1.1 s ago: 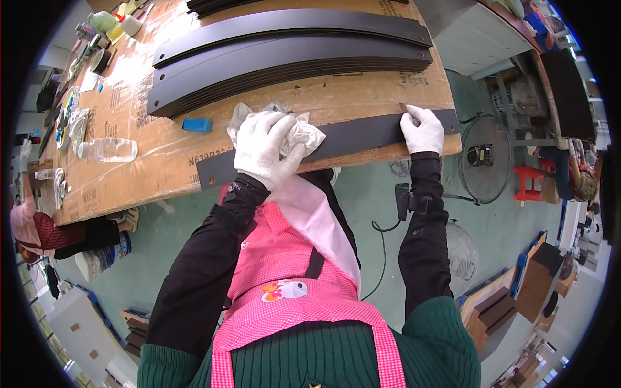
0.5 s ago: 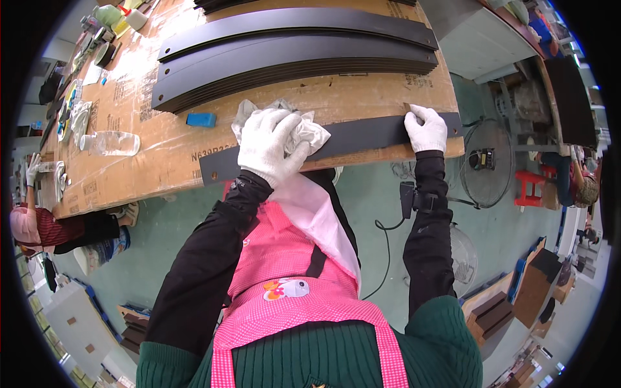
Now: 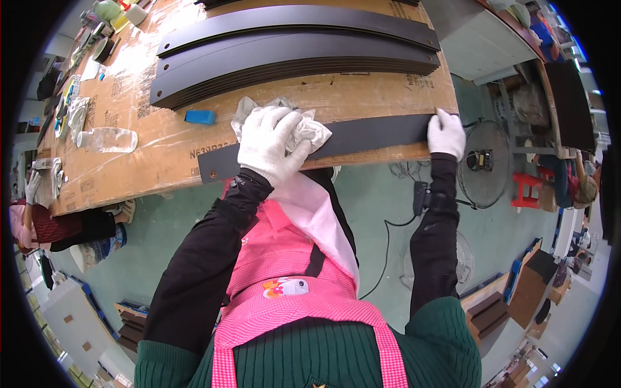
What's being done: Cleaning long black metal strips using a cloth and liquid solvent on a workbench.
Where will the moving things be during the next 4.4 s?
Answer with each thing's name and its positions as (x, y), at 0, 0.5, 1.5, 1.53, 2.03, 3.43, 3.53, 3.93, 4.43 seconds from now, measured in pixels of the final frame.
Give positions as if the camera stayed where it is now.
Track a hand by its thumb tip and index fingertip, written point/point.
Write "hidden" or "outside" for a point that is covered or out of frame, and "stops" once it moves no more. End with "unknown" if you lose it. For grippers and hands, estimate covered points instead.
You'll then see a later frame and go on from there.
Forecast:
crumpled white cloth: (295, 126) (292, 126) (287, 125) (286, 125) (286, 128) (282, 129) (289, 128) (281, 122) (199, 191)
small brown scraper: (435, 110) (402, 112) (375, 108) (397, 106) (407, 107) hidden hidden hidden hidden
left hand: (302, 143)/(300, 116) (302, 144)/(297, 115) (292, 142)/(288, 118) (292, 142)/(287, 118) (287, 143)/(287, 119) (283, 143)/(280, 121) (290, 139)/(289, 119) (279, 131)/(274, 115) (191, 194)/(191, 168)
right hand: (432, 114)/(435, 108) (403, 122)/(404, 115) (375, 116)/(374, 111) (394, 110)/(394, 106) (404, 110)/(405, 113) (403, 143)/(406, 131) (447, 136)/(451, 132) (326, 153)/(328, 145) (342, 111)/(347, 112)

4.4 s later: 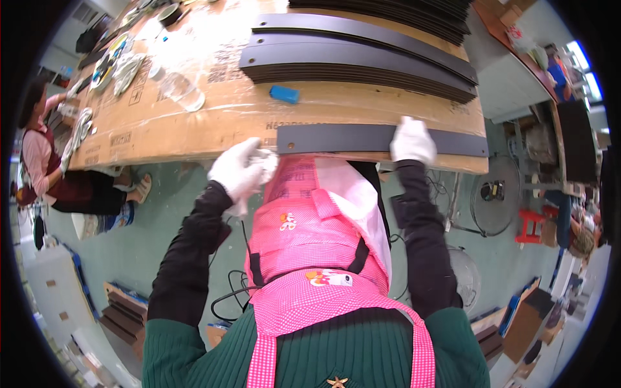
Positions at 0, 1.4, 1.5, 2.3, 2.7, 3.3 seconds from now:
crumpled white cloth: (260, 165) (222, 138) (222, 137) (223, 138) (222, 139) hidden
long black metal strip: (390, 139) (407, 137) (408, 137) (404, 137) (400, 136) (399, 136)
small brown scraper: hidden (345, 123) (348, 122) (337, 125) (328, 130) (331, 134)
left hand: (253, 165)/(257, 141) (275, 127)/(272, 123) (276, 127)/(273, 124) (285, 113)/(270, 121) (284, 112)/(270, 120) unknown
right hand: (400, 122)/(403, 125) (327, 132)/(327, 124) (334, 131)/(334, 122) (333, 135)/(333, 123) (332, 134)/(332, 123) (335, 139)/(334, 128)

